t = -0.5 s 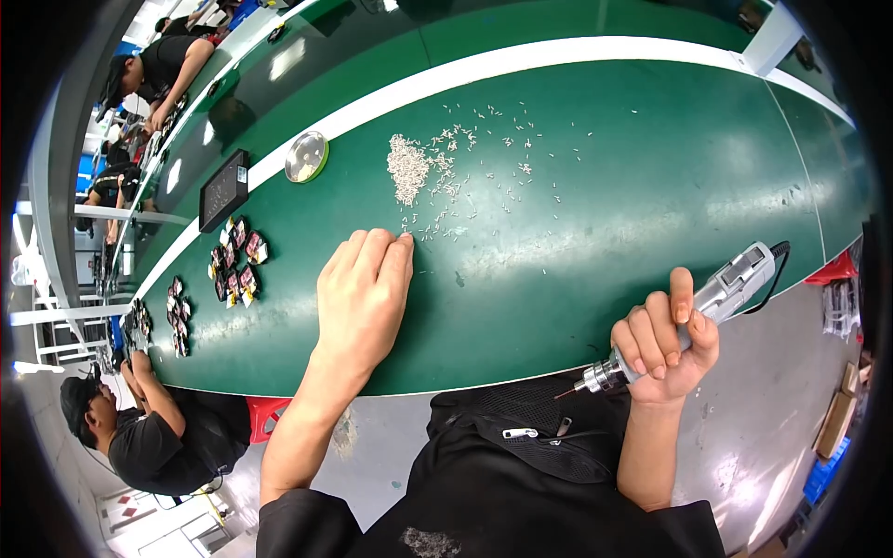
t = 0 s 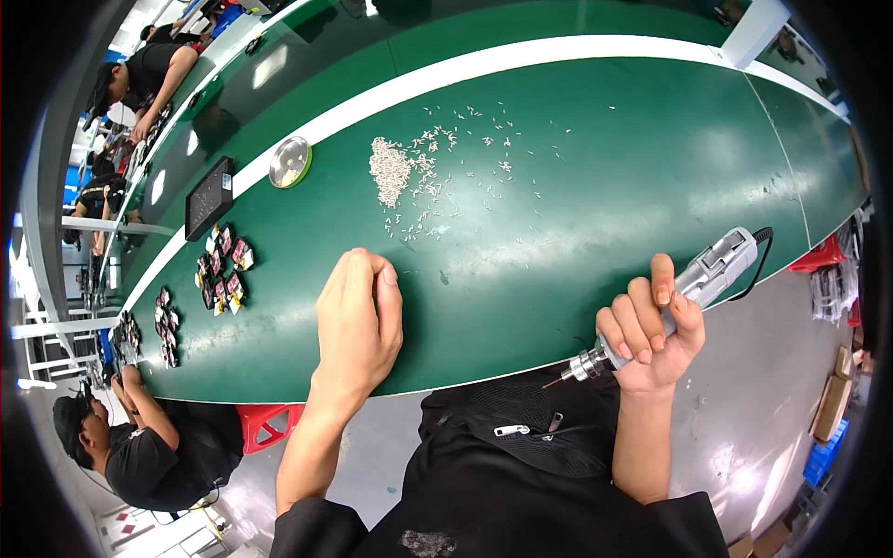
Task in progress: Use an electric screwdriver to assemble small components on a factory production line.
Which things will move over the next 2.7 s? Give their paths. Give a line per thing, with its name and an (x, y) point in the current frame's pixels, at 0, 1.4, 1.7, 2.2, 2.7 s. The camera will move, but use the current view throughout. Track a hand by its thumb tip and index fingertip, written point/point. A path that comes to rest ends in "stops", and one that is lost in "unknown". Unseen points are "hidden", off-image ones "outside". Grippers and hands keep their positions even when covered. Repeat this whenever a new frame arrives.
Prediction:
silver electric screwdriver: (661, 310) (676, 362) (680, 347) (687, 330) (716, 286)
small silver screw: hidden (535, 394) (550, 378) (559, 367) (586, 330)
left hand: (386, 276)/(382, 278) (529, 387)/(528, 399) (540, 375)/(536, 383) (564, 401)/(551, 347) (507, 304)/(486, 321)
right hand: (679, 293)/(666, 300) (740, 350)/(724, 339) (734, 320)/(720, 317) (748, 296)/(737, 295) (718, 266)/(710, 269)

